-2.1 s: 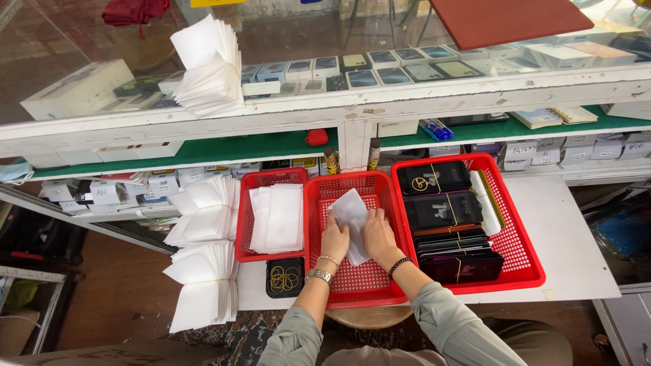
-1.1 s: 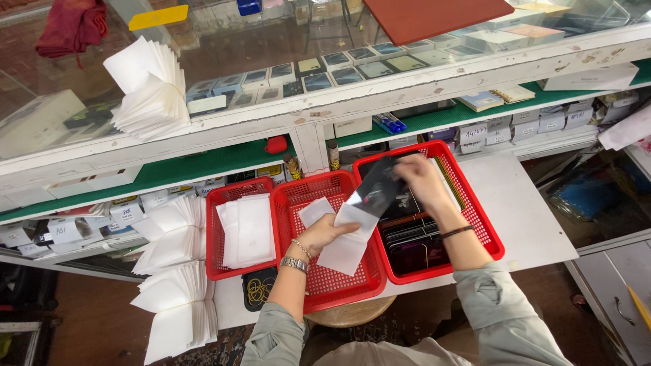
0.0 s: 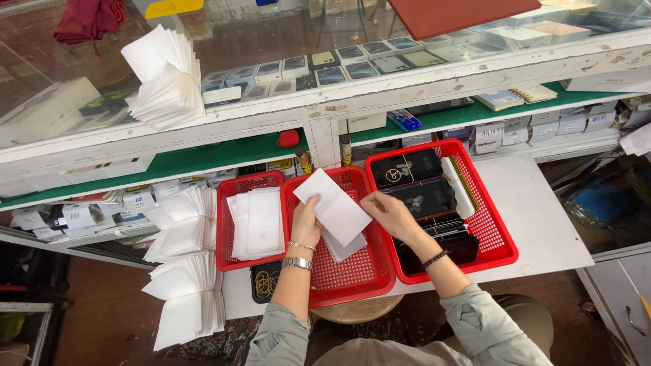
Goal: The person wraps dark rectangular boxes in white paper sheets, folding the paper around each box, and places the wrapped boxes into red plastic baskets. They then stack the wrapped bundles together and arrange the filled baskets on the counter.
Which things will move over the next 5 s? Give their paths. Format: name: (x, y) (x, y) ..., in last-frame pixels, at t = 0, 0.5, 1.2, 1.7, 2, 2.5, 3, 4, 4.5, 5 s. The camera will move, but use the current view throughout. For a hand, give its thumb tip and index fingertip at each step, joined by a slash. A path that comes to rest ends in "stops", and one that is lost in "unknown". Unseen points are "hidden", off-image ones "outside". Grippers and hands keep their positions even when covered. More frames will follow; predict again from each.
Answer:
white paper sleeve: (333, 206) (242, 217) (252, 222) (252, 222) (252, 222) (252, 222) hidden hidden hidden hidden
white paper sleeve: (346, 246) (346, 246) (321, 225) (333, 198) (360, 224) (355, 229) (246, 225) stops
black screen protector: hidden (334, 227) (329, 225) (334, 191) (360, 217) (425, 199) (416, 203) (416, 203) (416, 203) hidden
white paper sleeve: hidden hidden hidden hidden hidden hidden (330, 232) (328, 222) (334, 196) (358, 234)
black screen protector: hidden hidden hidden hidden hidden hidden (330, 232) (328, 222) (333, 193) (387, 187)
left hand: (318, 193)/(320, 187) (238, 204)/(224, 195) (313, 205)/(295, 190) (334, 181)/(340, 177) (369, 208)/(371, 210) (352, 206)/(356, 205) (252, 214)/(238, 206) (322, 210)/(303, 202) (329, 182)/(335, 181) (364, 224)/(365, 227)
right hand: (364, 206)/(363, 206) (353, 211)/(354, 205) (336, 221)/(346, 211) (350, 220)/(344, 215) (374, 184)/(372, 180) (451, 182)/(460, 174) (366, 204)/(367, 189) (337, 208)/(344, 208) (344, 218)/(339, 215) (404, 163)/(403, 162)

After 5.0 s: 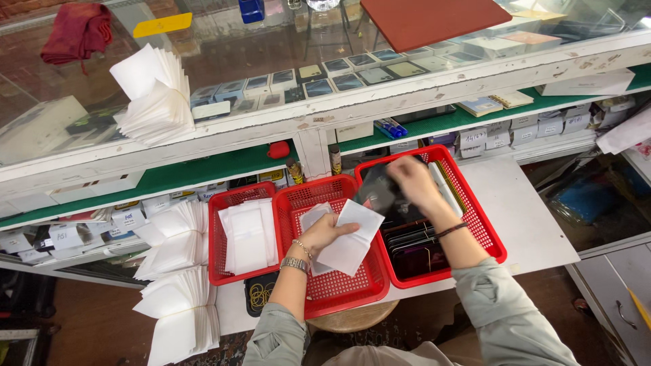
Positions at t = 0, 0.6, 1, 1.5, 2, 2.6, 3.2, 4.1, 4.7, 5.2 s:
white paper sleeve: (351, 238) (290, 216) (240, 234) (248, 236) (248, 236) (248, 236) (248, 236) hidden hidden hidden
black screen protector: (376, 191) (401, 206) (404, 205) (404, 205) (404, 205) hidden hidden hidden hidden hidden
white paper sleeve: hidden (323, 239) (323, 239) (319, 231) (332, 213) (349, 232) (338, 215) (258, 219) (246, 235) (246, 235)
black screen protector: hidden (323, 239) (323, 239) (320, 231) (332, 213) (361, 198) (402, 207) (411, 200) stops
white paper sleeve: hidden hidden hidden hidden hidden hidden hidden (325, 225) (311, 203) (337, 214)
black screen protector: hidden hidden hidden hidden hidden hidden hidden (325, 225) (311, 203) (335, 202)
left hand: (356, 228)/(358, 231) (287, 211)/(278, 204) (246, 231)/(212, 218) (286, 205)/(262, 191) (323, 191)/(323, 185) (359, 225)/(360, 223) (325, 196)/(327, 194) (252, 205)/(237, 201) (271, 193)/(255, 190) (340, 196)/(344, 197)
right hand: (392, 167)/(391, 166) (409, 195)/(427, 175) (317, 243)/(332, 220) (317, 234)/(323, 227) (339, 216)/(335, 215) (367, 188)/(368, 181) (402, 196)/(418, 175) (317, 234)/(336, 211) (318, 211)/(321, 205) (350, 200)/(353, 188)

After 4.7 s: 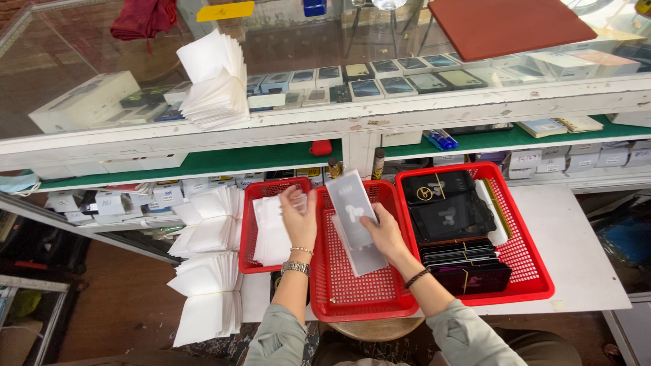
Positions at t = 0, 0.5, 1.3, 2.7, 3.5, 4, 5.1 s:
white paper sleeve: (352, 208) (380, 224) (366, 236) (286, 234) (286, 234) (286, 234) hidden
black screen protector: (352, 208) (380, 212) (452, 225) (456, 231) hidden hidden hidden
white paper sleeve: hidden hidden hidden (363, 212) (375, 235) (365, 218) (285, 234)
black screen protector: hidden hidden hidden (362, 212) (456, 218) (461, 228) (461, 228)
left hand: (314, 192)/(297, 187) (386, 206)/(389, 207) (361, 218)/(363, 212) (359, 195)/(363, 191) (376, 222)/(377, 215) (357, 193)/(356, 191) (354, 190)/(357, 186)
right hand: (359, 217)/(362, 212) (396, 212)/(400, 199) (463, 214)/(488, 194) (374, 234)/(367, 226) (487, 205)/(489, 194) (380, 229)/(379, 231) (377, 223)/(372, 218)

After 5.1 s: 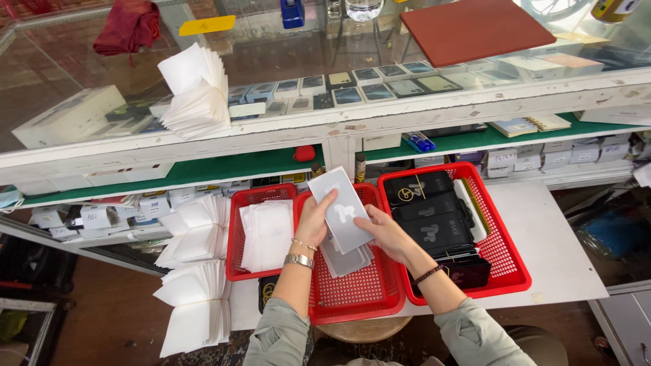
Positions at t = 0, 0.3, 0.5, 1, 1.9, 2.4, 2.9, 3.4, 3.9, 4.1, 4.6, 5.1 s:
white paper sleeve: (342, 209) (359, 213) (365, 240) (354, 233) (264, 232) (269, 237) (269, 237) hidden hidden hidden hidden hidden
black screen protector: (342, 209) (354, 201) (368, 226) (432, 213) (427, 218) (427, 218) hidden hidden hidden hidden hidden hidden
white paper sleeve: hidden hidden hidden hidden (332, 238) (348, 216) (376, 245) (300, 217) (266, 235) stops
black screen protector: hidden hidden hidden hidden (332, 238) (348, 216) (393, 212) (431, 224) (429, 229) (429, 229) (429, 229) hidden
white paper sleeve: hidden hidden hidden hidden hidden hidden hidden (333, 240) (333, 240) (332, 236) (336, 222) (357, 230)
black screen protector: hidden hidden hidden hidden hidden hidden hidden (333, 240) (333, 240) (332, 236) (336, 222) (360, 213)
left hand: (333, 191)/(337, 187) (355, 202)/(360, 202) (373, 227)/(373, 230) (354, 216)/(356, 214) (267, 215)/(243, 198) (345, 202)/(349, 198) (384, 242)/(385, 240) (299, 205)/(291, 208) (300, 214)/(291, 199) (341, 243)/(331, 232) (332, 201)/(335, 199) (362, 216)/(364, 220)
right hand: (356, 221)/(352, 217) (369, 222)/(366, 218) (381, 204)/(382, 194) (457, 210)/(464, 194) (331, 254)/(348, 229) (360, 239)/(355, 233) (403, 200)/(401, 192) (449, 217)/(462, 200) (347, 235)/(344, 236) (344, 235)/(342, 234) (346, 233)/(341, 226) (375, 215)/(376, 203)

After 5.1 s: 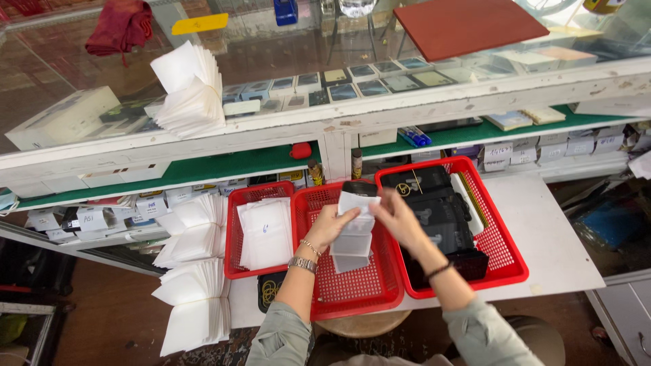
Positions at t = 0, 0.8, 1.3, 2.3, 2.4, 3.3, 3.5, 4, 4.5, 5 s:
white paper sleeve: (354, 225) (318, 221) (265, 228) (269, 232) (269, 232) hidden hidden hidden hidden hidden
black screen protector: (357, 208) (424, 214) (433, 214) (433, 214) hidden hidden hidden hidden hidden hidden
white paper sleeve: hidden (348, 237) (348, 237) (362, 220) (368, 234) (265, 230) stops
black screen protector: hidden (348, 237) (348, 237) (364, 207) (377, 213) (431, 219) (431, 219) (431, 219) (431, 219) hidden
white paper sleeve: hidden hidden hidden hidden hidden (345, 237) (342, 234) (336, 229) (353, 227) (361, 253)
black screen protector: hidden hidden hidden hidden hidden (345, 237) (342, 234) (335, 228) (352, 221) (394, 199)
left hand: (358, 211)/(360, 215) (313, 200)/(313, 201) (274, 218)/(234, 200) (363, 211)/(367, 211) (372, 222)/(374, 224) (310, 215)/(310, 208) (342, 235)/(330, 227) (331, 213)/(316, 208) (349, 212)/(354, 212) (369, 241)/(367, 241)
right hand: (371, 209)/(372, 198) (445, 199)/(452, 188) (332, 261)/(358, 220) (375, 214)/(378, 208) (384, 208)/(384, 197) (384, 207)/(379, 201) (348, 229)/(352, 218) (340, 229)/(340, 223) (362, 235)/(358, 230) (408, 179)/(408, 176)

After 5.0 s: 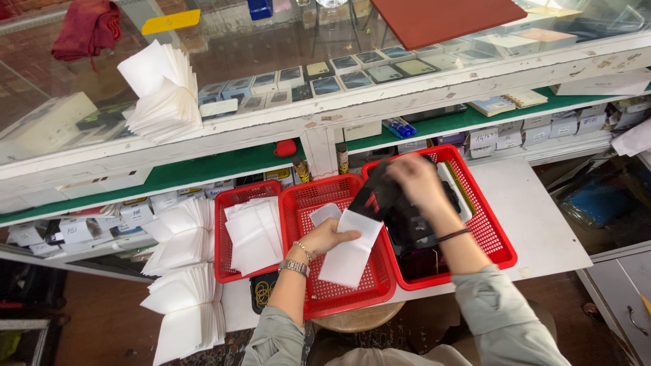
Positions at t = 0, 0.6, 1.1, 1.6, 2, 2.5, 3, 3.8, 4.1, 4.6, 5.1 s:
white paper sleeve: (351, 248) (327, 219) (246, 228) (253, 232) (253, 232) (253, 232) (253, 232) hidden hidden hidden hidden
black screen protector: (377, 193) (419, 224) (419, 224) (419, 224) (419, 224) (419, 224) (419, 224) hidden hidden hidden hidden
white paper sleeve: (324, 215) (324, 215) (324, 215) (331, 233) (336, 235) (329, 235) (335, 209) (261, 226) stops
black screen protector: hidden hidden (328, 226) (331, 233) (336, 235) (329, 235) (331, 191) (373, 196) (372, 198) (396, 204) (380, 200)
left hand: (358, 235)/(356, 236) (318, 203)/(319, 202) (245, 220)/(219, 207) (318, 226)/(313, 217) (325, 230)/(317, 226) (330, 228)/(325, 228) (333, 192)/(339, 189) (269, 202)/(256, 205) (259, 217)/(225, 204) (398, 197)/(400, 197) (381, 190)/(384, 190)
right hand: (393, 171)/(393, 168) (348, 212)/(352, 201) (327, 256)/(340, 220) (335, 253)/(346, 211) (322, 243)/(332, 233) (328, 233)/(337, 219) (344, 219)/(337, 212) (403, 161)/(397, 163) (399, 164)/(393, 167) (433, 171)/(421, 173) (442, 219)/(470, 204)

